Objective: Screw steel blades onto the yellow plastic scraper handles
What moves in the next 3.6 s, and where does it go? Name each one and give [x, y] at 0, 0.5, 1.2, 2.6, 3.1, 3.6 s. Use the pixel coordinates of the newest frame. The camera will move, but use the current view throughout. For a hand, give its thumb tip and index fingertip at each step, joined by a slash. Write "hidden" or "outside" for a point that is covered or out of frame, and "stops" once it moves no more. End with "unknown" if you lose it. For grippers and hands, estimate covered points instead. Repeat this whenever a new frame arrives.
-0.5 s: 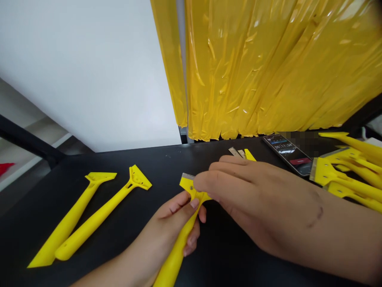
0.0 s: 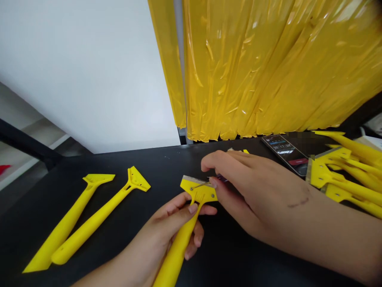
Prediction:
yellow plastic scraper: [184, 236] [186, 235] [184, 235] [183, 235] [181, 237] [172, 213]
left hand: [200, 203]/[207, 210] [202, 204]/[207, 209] [200, 203]/[207, 213] [200, 202]/[209, 216] [200, 202]/[209, 214] [191, 204]/[197, 188]

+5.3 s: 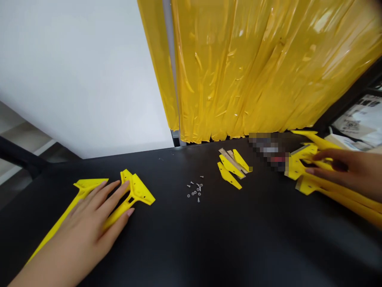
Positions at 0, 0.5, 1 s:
yellow plastic scraper: [107, 224] [77, 252] [77, 252]
small dark red screwdriver: [339, 165] [318, 171] [287, 179]
yellow plastic scraper: [322, 180] [309, 191] [286, 211]
left hand: [127, 212]/[130, 186] [158, 233]/[166, 195] [212, 270]/[212, 211]

